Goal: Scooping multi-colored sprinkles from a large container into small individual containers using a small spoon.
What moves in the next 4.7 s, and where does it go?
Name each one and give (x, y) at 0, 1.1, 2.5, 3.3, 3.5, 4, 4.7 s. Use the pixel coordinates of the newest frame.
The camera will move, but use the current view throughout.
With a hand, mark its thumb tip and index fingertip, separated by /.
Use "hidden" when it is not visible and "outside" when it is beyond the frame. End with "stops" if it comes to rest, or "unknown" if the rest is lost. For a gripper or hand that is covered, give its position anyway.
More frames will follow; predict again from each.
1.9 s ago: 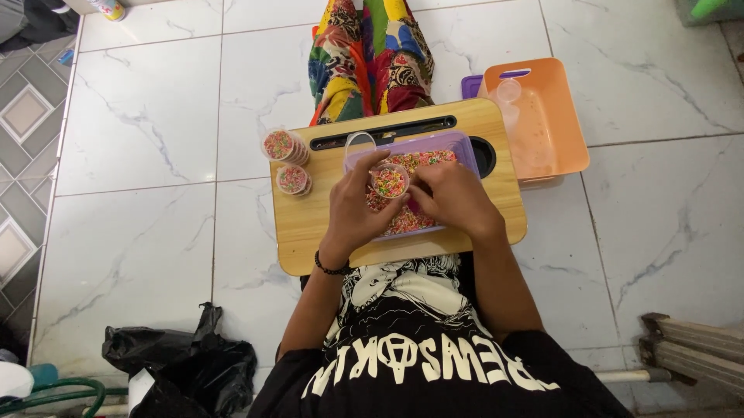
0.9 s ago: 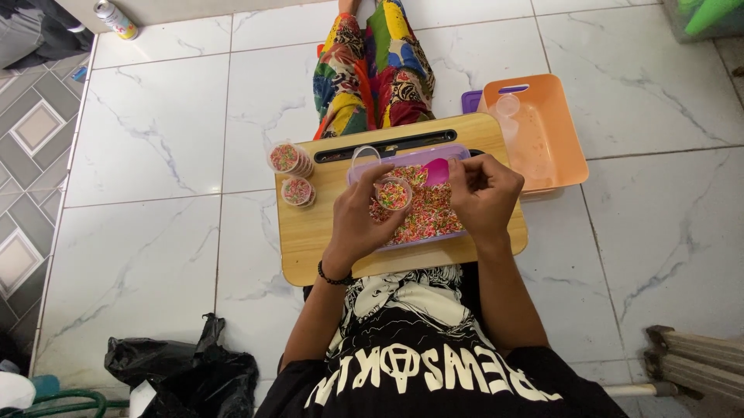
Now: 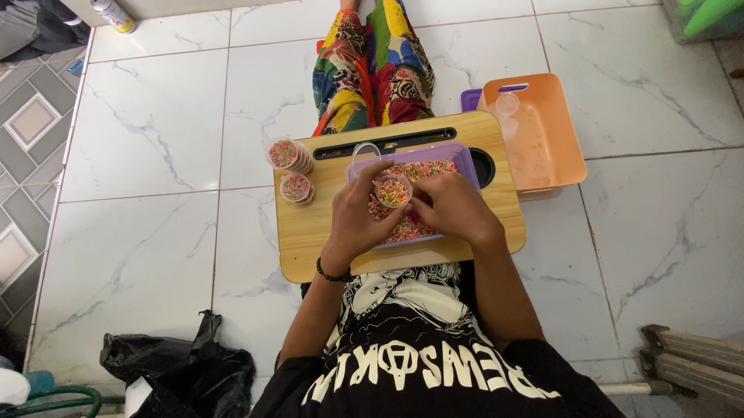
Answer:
small magenta plastic spoon: (415, 214) (439, 167) (431, 172) (421, 180) (414, 209) (419, 187) (427, 174)
right hand: (414, 199)/(412, 201) (456, 152)/(456, 166) (449, 155)/(449, 170) (427, 164)/(432, 175) (411, 191)/(415, 194) (421, 172)/(430, 182) (440, 162)/(440, 169)

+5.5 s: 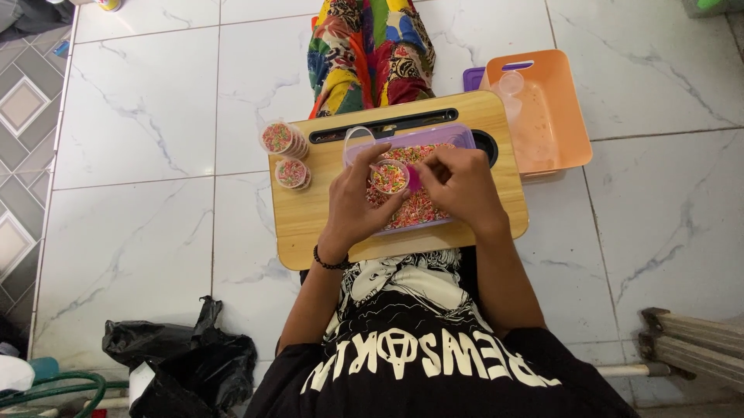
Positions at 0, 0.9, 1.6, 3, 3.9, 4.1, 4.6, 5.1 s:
small magenta plastic spoon: (414, 178) (430, 158) (417, 174) (414, 181) (433, 153) (419, 167) (414, 176) (435, 152)
right hand: (416, 164)/(420, 172) (441, 142)/(444, 154) (419, 157)/(426, 170) (416, 165)/(418, 172) (446, 142)/(448, 154) (421, 152)/(428, 161) (418, 161)/(422, 171) (450, 138)/(451, 152)

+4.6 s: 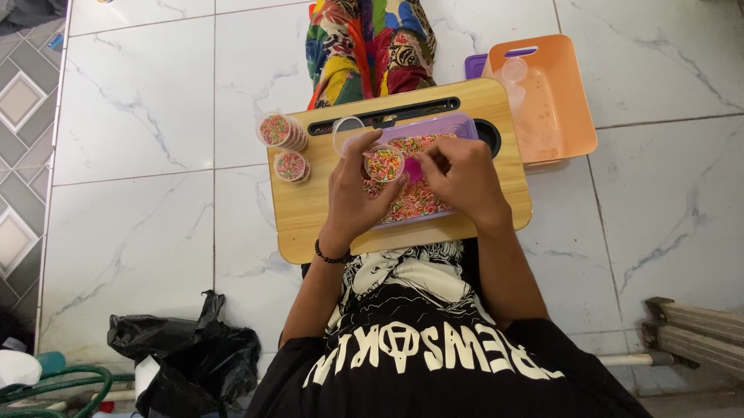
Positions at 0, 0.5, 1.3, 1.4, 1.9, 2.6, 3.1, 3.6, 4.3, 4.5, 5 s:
small clear cup with hinged lid: (384, 164) (392, 171) (384, 165) (383, 164) (390, 168) (385, 163) (381, 163) (395, 171) (380, 163) (380, 162) (396, 174)
small magenta plastic spoon: (414, 168) (435, 143) (412, 185) (412, 176) (436, 144) (409, 191) (418, 161) (426, 148) (409, 181) (412, 169) (428, 149)
left hand: (403, 177)/(379, 132) (410, 187)/(390, 138) (403, 179)/(381, 134) (400, 178)/(384, 135) (407, 184)/(388, 135) (402, 178)/(383, 134) (400, 176)/(378, 131) (408, 190)/(396, 142) (400, 175)/(378, 135) (399, 175)/(378, 136) (408, 194)/(398, 149)
right hand: (419, 152)/(422, 163) (451, 129)/(452, 143) (412, 169)/(415, 174) (414, 159)/(418, 167) (452, 129)/(453, 143) (412, 177)/(413, 178) (422, 141)/(431, 155) (440, 136)/(444, 142) (411, 167)/(416, 173) (416, 152)/(422, 164) (443, 135)/(447, 150)

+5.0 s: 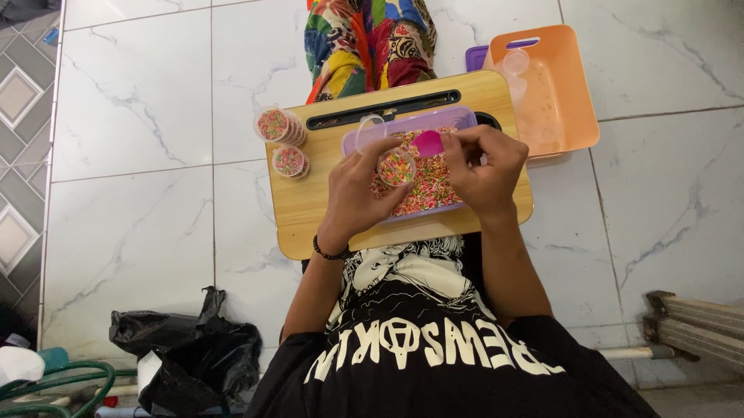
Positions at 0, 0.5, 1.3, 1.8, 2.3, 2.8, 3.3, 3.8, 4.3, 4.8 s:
small clear cup with hinged lid: (396, 168) (378, 156) (379, 157) (396, 170) (386, 159) (385, 160) (398, 170) (378, 155) (384, 157) (386, 158)
small magenta plastic spoon: (429, 143) (418, 155) (418, 158) (420, 153) (411, 190) (416, 166) (433, 138) (425, 148) (420, 155) (420, 163)
left hand: (409, 189)/(398, 143) (399, 167)/(369, 122) (398, 170)/(371, 125) (414, 192)/(404, 145) (404, 173)/(379, 127) (403, 174)/(377, 128) (416, 189)/(399, 140) (397, 165)/(358, 120) (401, 173)/(375, 126) (403, 175)/(375, 123)
right hand: (444, 129)/(448, 143) (422, 137)/(429, 148) (424, 141)/(433, 154) (430, 136)/(437, 149) (408, 176)/(410, 179) (417, 147)/(425, 160) (448, 122)/(451, 139) (437, 127)/(437, 141) (427, 137)/(433, 148) (424, 142)/(426, 136)

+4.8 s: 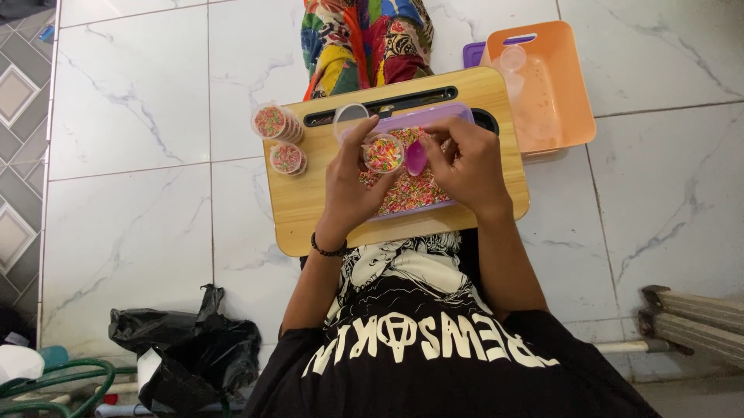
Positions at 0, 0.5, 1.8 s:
small clear cup with hinged lid: (382, 153) (407, 180) (404, 166)
left hand: (400, 170)/(372, 118) (409, 202)/(386, 131) (402, 177)/(391, 168)
right hand: (421, 137)/(422, 131) (414, 155)/(406, 145) (410, 163)/(406, 157)

